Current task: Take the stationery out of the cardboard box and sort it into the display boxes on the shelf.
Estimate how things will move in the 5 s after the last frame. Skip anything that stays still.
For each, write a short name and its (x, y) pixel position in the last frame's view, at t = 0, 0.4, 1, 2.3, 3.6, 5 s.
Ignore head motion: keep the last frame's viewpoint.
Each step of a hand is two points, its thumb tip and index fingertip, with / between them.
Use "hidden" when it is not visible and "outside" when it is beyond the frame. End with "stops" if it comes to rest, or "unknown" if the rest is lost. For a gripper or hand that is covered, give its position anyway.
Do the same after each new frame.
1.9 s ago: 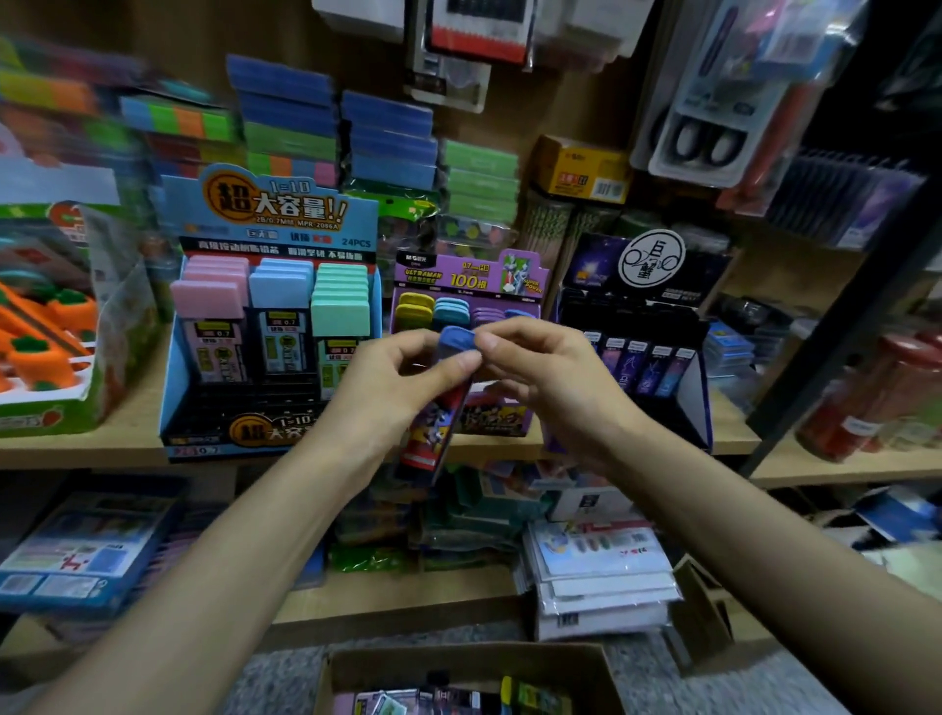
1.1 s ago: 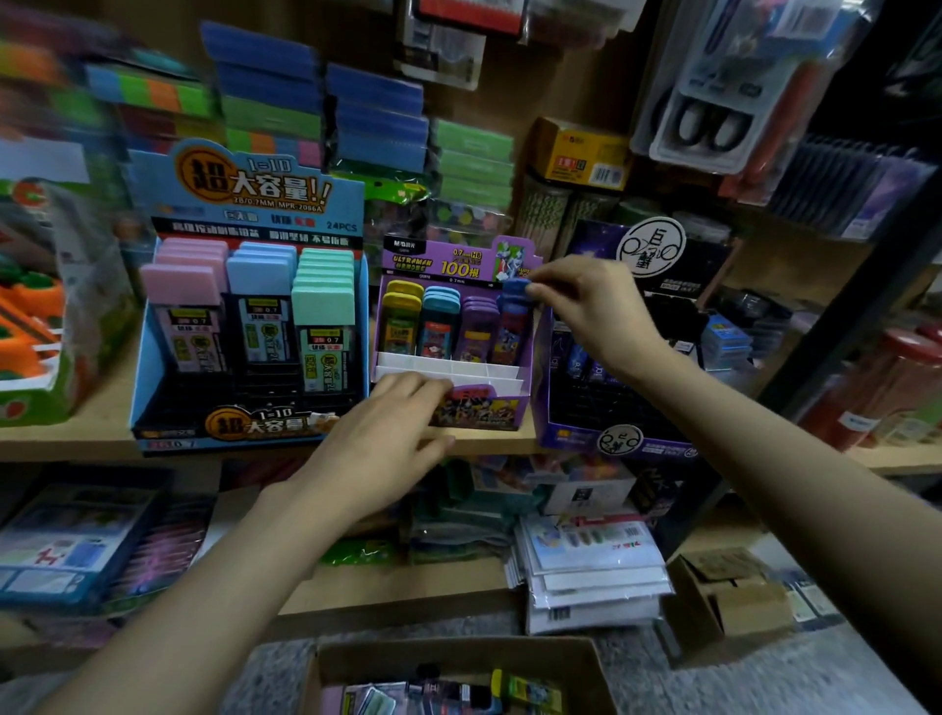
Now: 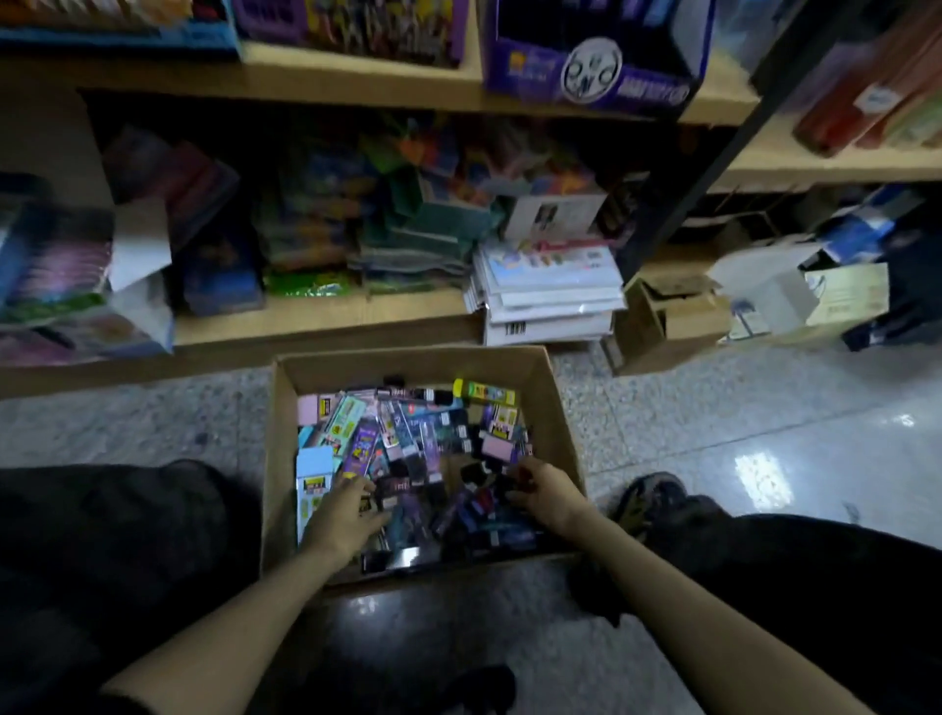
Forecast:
black and dark red slim lead case: hidden hidden hidden hidden (485, 431) outside
wide pink lead case: (500, 432) (499, 424) (442, 458) (446, 428) (444, 412) outside
wide light blue lead case: (313, 489) (314, 470) (341, 462) (335, 462) (421, 396) outside
yellow cartoon lead case: (484, 392) (484, 392) (433, 400) (441, 386) stops
left hand: (391, 517)/(374, 499) (388, 477)/(358, 433) (363, 472)/(335, 449) (345, 472)/(325, 473) (460, 408)/(449, 385) outside
right hand: (507, 495)/(514, 484) (497, 458)/(515, 412) (437, 484)/(445, 445) (459, 417)/(480, 433) (472, 387)/(462, 392) outside

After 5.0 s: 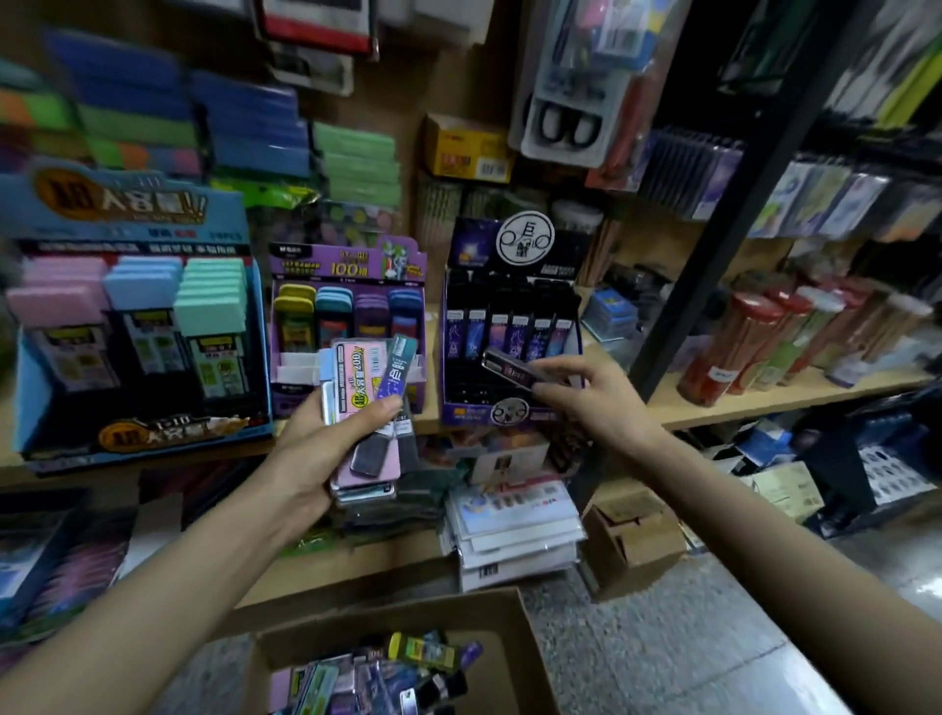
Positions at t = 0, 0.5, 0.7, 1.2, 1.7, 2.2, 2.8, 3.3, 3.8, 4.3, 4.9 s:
black and dark red slim lead case: (517, 372) (472, 324) (460, 323) (459, 340) stops
blue-violet slim lead case: (384, 402) (343, 384) (345, 385) (350, 382) (372, 390) (454, 331) (476, 325) (477, 332) stops
dark green slim lead case: hidden hidden hidden hidden (390, 415) (403, 402) (371, 395) (385, 392) (387, 392) (528, 332) (504, 336)
wide pink lead case: (364, 413) (318, 385) (319, 384) (323, 383) (342, 403) (363, 404) (327, 398) (342, 399) (340, 401) (321, 394) (339, 394)
wide light blue lead case: (336, 408) (290, 384) (292, 385) (295, 380) (318, 399) (335, 398) (299, 394) (317, 391) hidden hidden hidden
left hand: (398, 403)/(391, 376) (351, 386)/(345, 353) (352, 385)/(347, 353) (355, 385)/(349, 352) (379, 394)/(375, 369) (396, 399)/(382, 371) (364, 390)/(349, 361) (378, 394)/(360, 366) (375, 391)/(371, 364) (361, 382)/(350, 350) (373, 385)/(364, 350)
right hand: (534, 386)/(520, 370) (476, 303)/(483, 299) (457, 313)/(463, 306) (454, 321)/(473, 342) (341, 440)/(379, 422) (491, 332)/(491, 319) (492, 303)/(486, 287) (481, 312)/(493, 294) (391, 427)/(393, 428) (537, 304)/(535, 305) (500, 315)/(503, 313)

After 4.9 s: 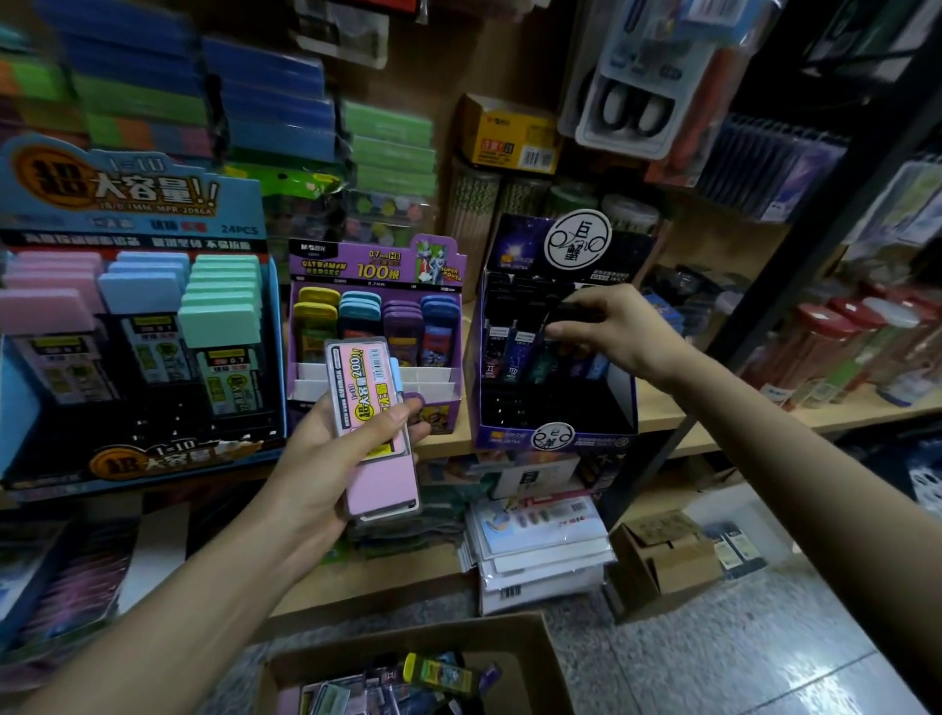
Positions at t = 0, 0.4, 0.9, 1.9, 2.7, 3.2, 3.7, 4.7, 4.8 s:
wide pink lead case: (371, 427) (381, 430) (391, 434) (89, 305) (45, 356) (12, 369) stops
wide light blue lead case: hidden hidden hidden outside outside (69, 450) (97, 285) (118, 339) (75, 360)
wide light blue lead case: hidden hidden hidden outside outside (25, 482) outside outside outside
left hand: (408, 414)/(395, 367) (418, 420)/(407, 375) (427, 424)/(416, 403) outside outside (94, 406)/(104, 361) outside outside outside
right hand: (547, 328)/(550, 324) (537, 328)/(574, 340) (386, 488)/(427, 490) (78, 251)/(91, 226) outside/(19, 280) (111, 362)/(125, 352) (118, 246)/(142, 229) (111, 274)/(142, 273) (24, 263)/(51, 294)

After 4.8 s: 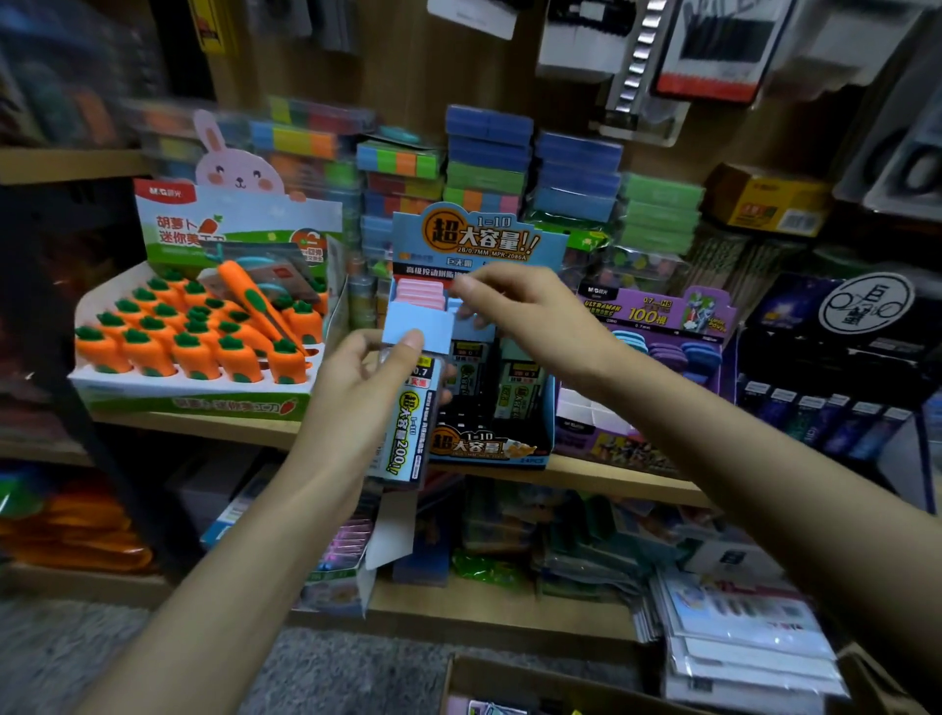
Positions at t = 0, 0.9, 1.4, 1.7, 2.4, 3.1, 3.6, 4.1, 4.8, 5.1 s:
wide light blue lead case: (406, 391) (471, 350) (466, 362) stops
left hand: (413, 328)/(420, 329) (415, 446)/(383, 380) (415, 445)/(382, 385) (412, 418)/(395, 377) outside outside outside outside outside outside
right hand: (454, 284)/(449, 307) (480, 306)/(478, 294) (472, 317)/(474, 304) (516, 358)/(515, 343) outside outside outside outside outside outside

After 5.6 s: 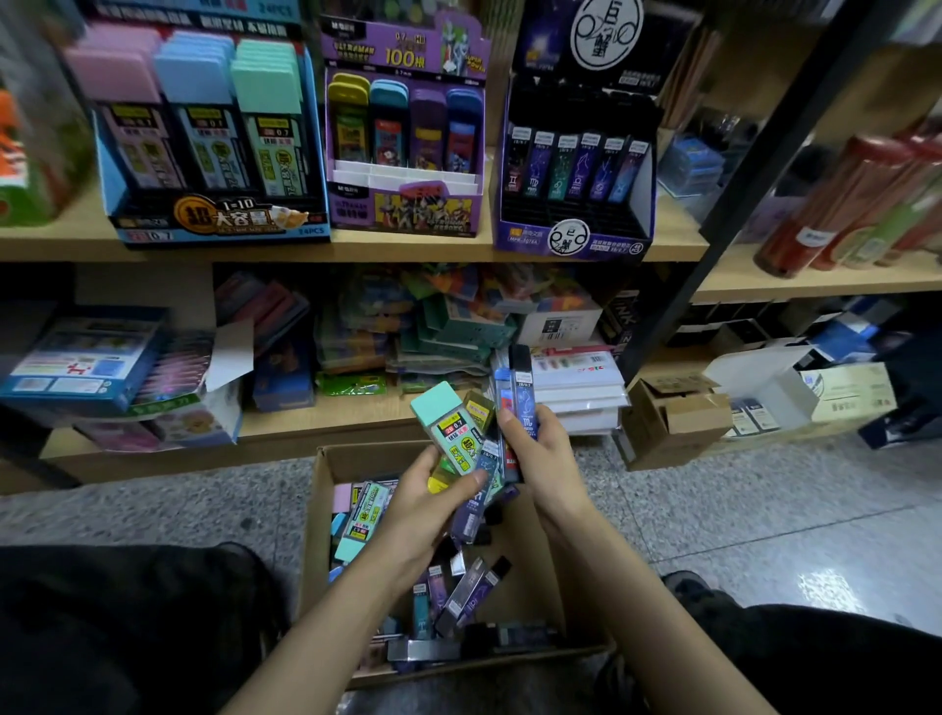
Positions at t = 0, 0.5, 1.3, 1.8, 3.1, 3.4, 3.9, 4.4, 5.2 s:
dark purple slim lead case: (523, 395) (497, 397) (541, 369) (587, 195) (608, 167) hidden hidden hidden hidden
blue-capped cartoon lead case: (506, 423) (487, 438) (473, 391) (443, 209) (437, 181) (443, 184) (481, 67) (464, 140) hidden
wide mint green lead case: (455, 433) (430, 379) (418, 329) (379, 112) (372, 91) (379, 91) (325, 107) (317, 103) (419, 169)
yellow cartoon lead case: (462, 439) (456, 400) (445, 331) (415, 127) (406, 95) (415, 96) (338, 83) (331, 80) (306, 103)
black-capped blue slim lead case: (478, 489) (460, 412) (435, 372) (402, 173) (395, 145) (402, 150) (322, 132) (316, 129) (392, 187)
left hand: (484, 472)/(478, 440) (479, 400)/(470, 384) (469, 361)/(453, 344) (447, 163)/(427, 140) (435, 137)/(418, 120) (439, 136)/(428, 123) (360, 115)/(356, 106) (353, 113)/(345, 95) (434, 183)/(440, 169)
right hand: (499, 411)/(496, 415) (480, 420)/(472, 399) (540, 368)/(526, 385) (603, 182)/(579, 185) (588, 152)/(600, 173) (459, 113)/(464, 135) (492, 55)/(508, 40) (470, 134)/(484, 123) (406, 93)/(402, 96)

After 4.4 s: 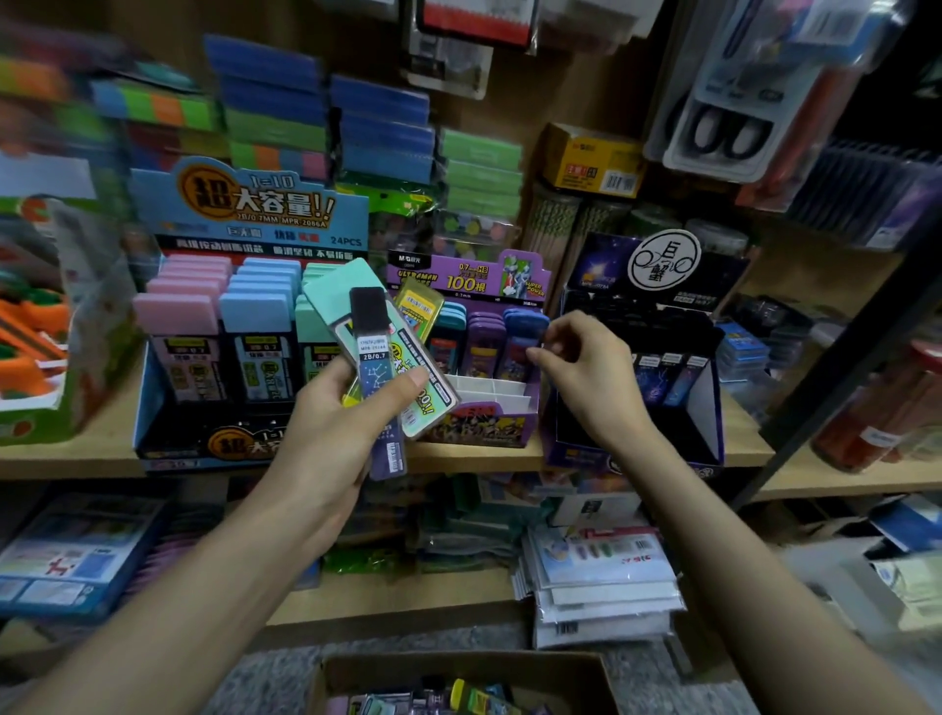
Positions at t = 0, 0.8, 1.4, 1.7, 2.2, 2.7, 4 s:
wide mint green lead case: (381, 349) (485, 418) (475, 343) (323, 338) (320, 375) hidden (330, 374)
yellow cartoon lead case: (400, 336) (373, 363) (351, 385) (186, 337) (204, 332) (334, 378) (418, 293)
black-capped blue slim lead case: (378, 383) (456, 450) (292, 434) (121, 403) (138, 400) (256, 421) (260, 401)
left hand: (421, 374)/(411, 343) (507, 459)/(507, 422) (338, 413)/(357, 381) (182, 365)/(200, 342) (196, 359)/(205, 334) (319, 403)/(330, 385) (277, 328)/(309, 350)
right hand: (526, 350)/(544, 344) (478, 350)/(471, 345) (510, 264)/(505, 272) (364, 276)/(368, 278) (332, 327)/(346, 322) (350, 322)/(351, 312) (450, 248)/(444, 241)

